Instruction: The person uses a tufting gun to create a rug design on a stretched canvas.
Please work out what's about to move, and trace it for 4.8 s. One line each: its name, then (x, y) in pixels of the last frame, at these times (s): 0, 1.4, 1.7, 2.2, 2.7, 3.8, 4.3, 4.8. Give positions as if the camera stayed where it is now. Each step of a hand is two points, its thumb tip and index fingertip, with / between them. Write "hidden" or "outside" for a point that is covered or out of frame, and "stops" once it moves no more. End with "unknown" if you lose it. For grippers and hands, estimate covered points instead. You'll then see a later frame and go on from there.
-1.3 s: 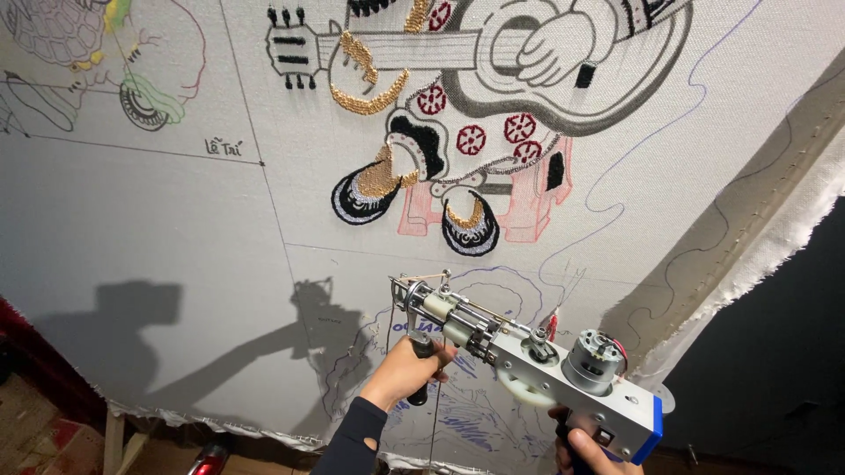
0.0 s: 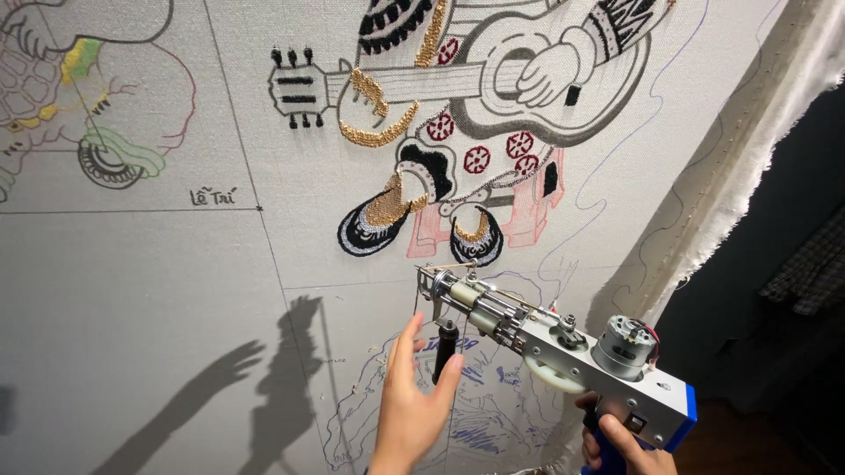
silver and blue tufting gun: (574, 365) (591, 362) (585, 354) (564, 342) (572, 347) (586, 346) (591, 348) (597, 350)
strand of tan yarn: (463, 336) (474, 357) (476, 317) (443, 368) (453, 375) (436, 371) (431, 380) (433, 383)
left hand: (461, 365)/(415, 317) outside/(459, 455) (476, 365)/(469, 368) (480, 325)/(469, 309) (475, 331)/(479, 328) (435, 439)/(423, 430) (426, 458)/(412, 449) (430, 470)/(412, 462)
right hand: (603, 416)/(586, 403) (605, 412)/(591, 404) (599, 403)/(586, 398) (586, 397)/(563, 394) (596, 403)/(572, 404) (617, 413)/(588, 404) (624, 418)/(594, 408) (631, 423)/(601, 413)

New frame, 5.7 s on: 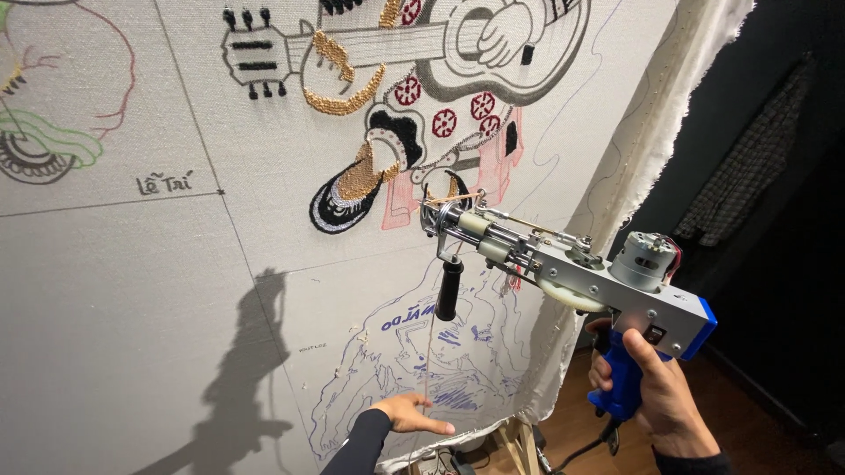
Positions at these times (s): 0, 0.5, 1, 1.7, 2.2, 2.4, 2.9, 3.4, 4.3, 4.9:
silver and blue tufting gun: (586, 281) (544, 286) (519, 290) (504, 201) (491, 195) (490, 195) (487, 191) (464, 188) (455, 191) (484, 193)
strand of tan yarn: (430, 346) (447, 347) (420, 356) (414, 272) (403, 263) (401, 263) (399, 260) (389, 255) (388, 241) (406, 256)
left hand: (446, 430)/(424, 409) (467, 310)/(448, 274) (444, 280)/(436, 278) (424, 201)/(416, 224) (416, 198)/(410, 223) (416, 198)/(410, 223) (416, 197)/(411, 219) (407, 190)/(404, 211) (403, 183)/(401, 201) (422, 193)/(425, 201)
right hand: (628, 332)/(596, 334) (606, 328)/(560, 331) (535, 347)/(524, 337) (506, 253)/(497, 255) (488, 241)/(479, 240) (487, 241)/(477, 238) (483, 237)/(474, 234) (455, 228)/(450, 222) (443, 223)/(441, 227) (488, 245)/(483, 247)

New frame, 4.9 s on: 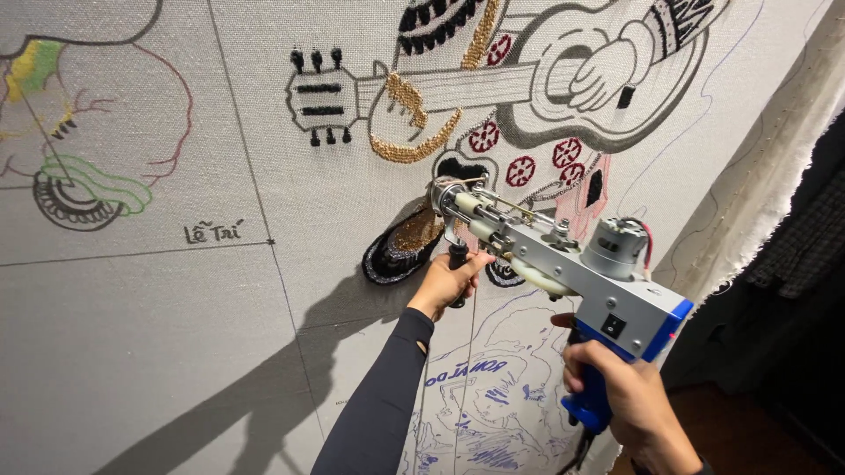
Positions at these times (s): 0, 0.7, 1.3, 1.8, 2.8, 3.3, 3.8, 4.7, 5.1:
silver and blue tufting gun: (568, 270) (602, 296) (567, 303) (562, 302) (530, 294) (577, 306) (569, 300) (519, 296) (511, 294)
strand of tan yarn: (470, 343) (495, 356) (476, 366) (474, 366) (455, 352) (475, 366) (467, 360) (453, 356) (450, 353)
left hand: (486, 257)/(486, 264) (504, 277)/(503, 282) (487, 299)/(489, 302) (487, 296)/(484, 300) (469, 277)/(467, 283) (489, 288)/(485, 292) (483, 286)/(478, 291) (462, 276)/(459, 281) (452, 272)/(448, 281)
right hand: (579, 347)/(567, 343) (610, 373)/(605, 393) (581, 376)/(561, 361) (578, 372)/(563, 362) (534, 359)/(523, 339) (590, 381)/(573, 361) (581, 373)/(560, 354) (522, 362)/(515, 341) (504, 357)/(495, 346)

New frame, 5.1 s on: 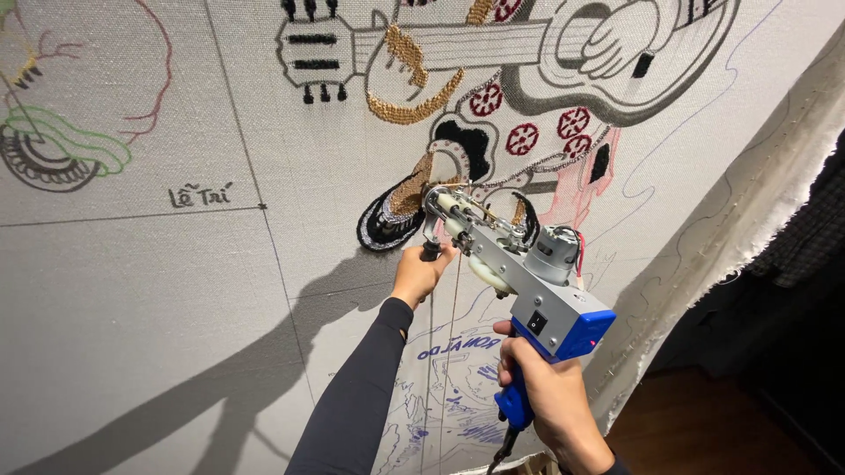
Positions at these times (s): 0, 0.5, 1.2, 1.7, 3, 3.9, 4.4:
silver and blue tufting gun: (518, 274) (514, 273) (518, 269) (523, 264) (528, 248) (535, 241) (572, 253)
strand of tan yarn: (452, 336) (453, 329) (460, 323) (458, 315) (456, 304) (453, 299) (480, 310)
left hand: (455, 250)/(450, 259) (449, 245)/(444, 252) (451, 240)/(446, 248) (454, 235)/(448, 239) (456, 221)/(452, 224) (461, 214)/(454, 219) (482, 240)/(488, 237)
right hand: (509, 343)/(499, 330) (505, 340)/(501, 332) (509, 335)/(503, 325) (514, 331)/(507, 320) (525, 317)/(518, 310) (530, 313)/(521, 303) (573, 332)/(558, 309)

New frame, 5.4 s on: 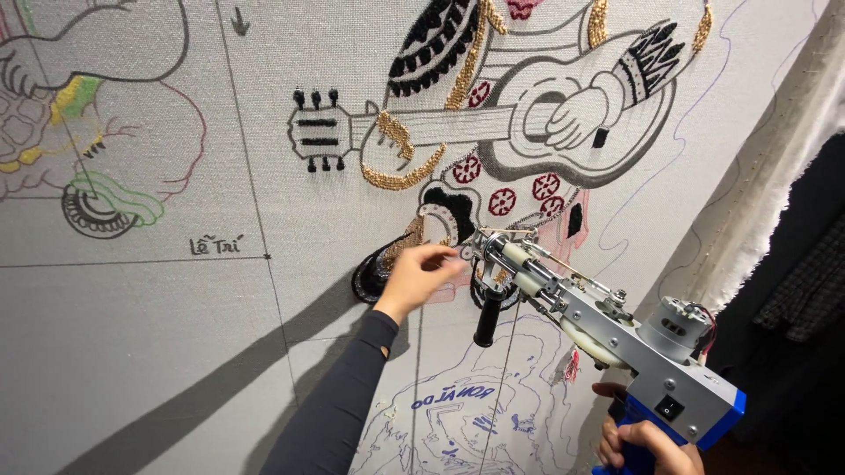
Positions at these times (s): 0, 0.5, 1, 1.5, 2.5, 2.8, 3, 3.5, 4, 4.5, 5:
silver and blue tufting gun: (621, 340) (624, 357) (612, 365) (628, 368) (606, 361) (602, 361) (601, 361) (582, 355) (584, 354) (577, 358) (574, 351)
strand of tan yarn: (506, 369) (510, 378) (496, 388) (511, 381) (496, 384) (492, 386) (491, 384) (478, 385) (476, 387) (472, 390) (466, 387)
left hand: (462, 269)/(456, 257) (417, 211)/(407, 215) (419, 221)/(404, 216) (421, 219)/(413, 214) (420, 251)/(415, 246) (419, 251)/(413, 250) (410, 252)/(404, 250) (422, 258)/(411, 246) (415, 298)/(410, 297) (427, 254)/(423, 249) (431, 290)/(425, 291)
right hand: (630, 428)/(603, 393) (686, 422)/(609, 404) (632, 457)/(600, 418) (643, 457)/(620, 422) (621, 449)/(599, 418) (618, 449)/(593, 419) (619, 450)/(596, 419) (599, 438)/(579, 410) (599, 441)/(578, 409) (593, 440)/(576, 414) (592, 435)/(573, 403)

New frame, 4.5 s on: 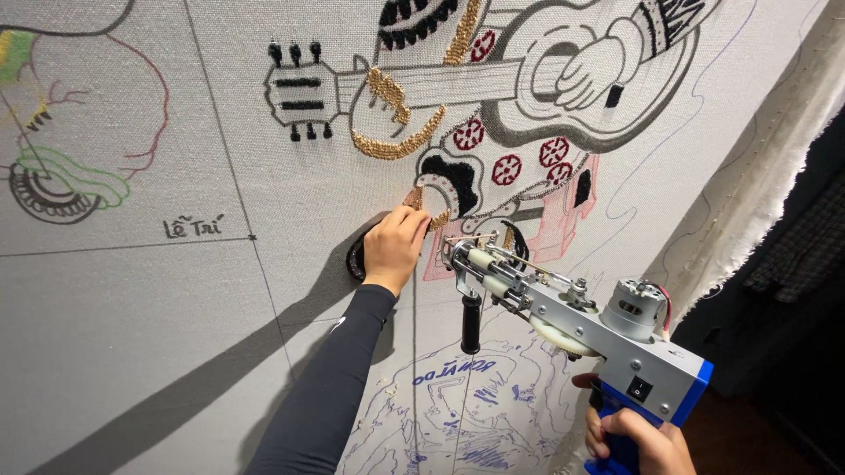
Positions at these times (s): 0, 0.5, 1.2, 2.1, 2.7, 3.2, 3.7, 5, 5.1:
silver and blue tufting gun: (590, 329) (587, 321) (563, 299) (512, 285) (491, 288) (498, 280) (502, 276) (512, 257) (516, 260)
strand of tan yarn: (479, 363) (473, 360) (455, 360) (435, 346) (430, 335) (448, 324) (443, 321) (441, 310) (448, 309)
left hand: (428, 221)/(424, 216) (433, 260)/(426, 261) (483, 289)/(480, 287) (457, 269)/(456, 275) (440, 263)/(429, 260) (443, 256)/(432, 252) (442, 252)/(434, 249) (447, 234)/(441, 233) (450, 235)/(442, 234)
right hand: (608, 413)/(586, 385) (608, 408)/(584, 373) (575, 380)/(554, 356) (510, 356)/(505, 332) (484, 350)/(478, 342) (489, 344)/(485, 335) (491, 341)/(487, 333) (501, 329)/(495, 318) (504, 331)/(497, 318)

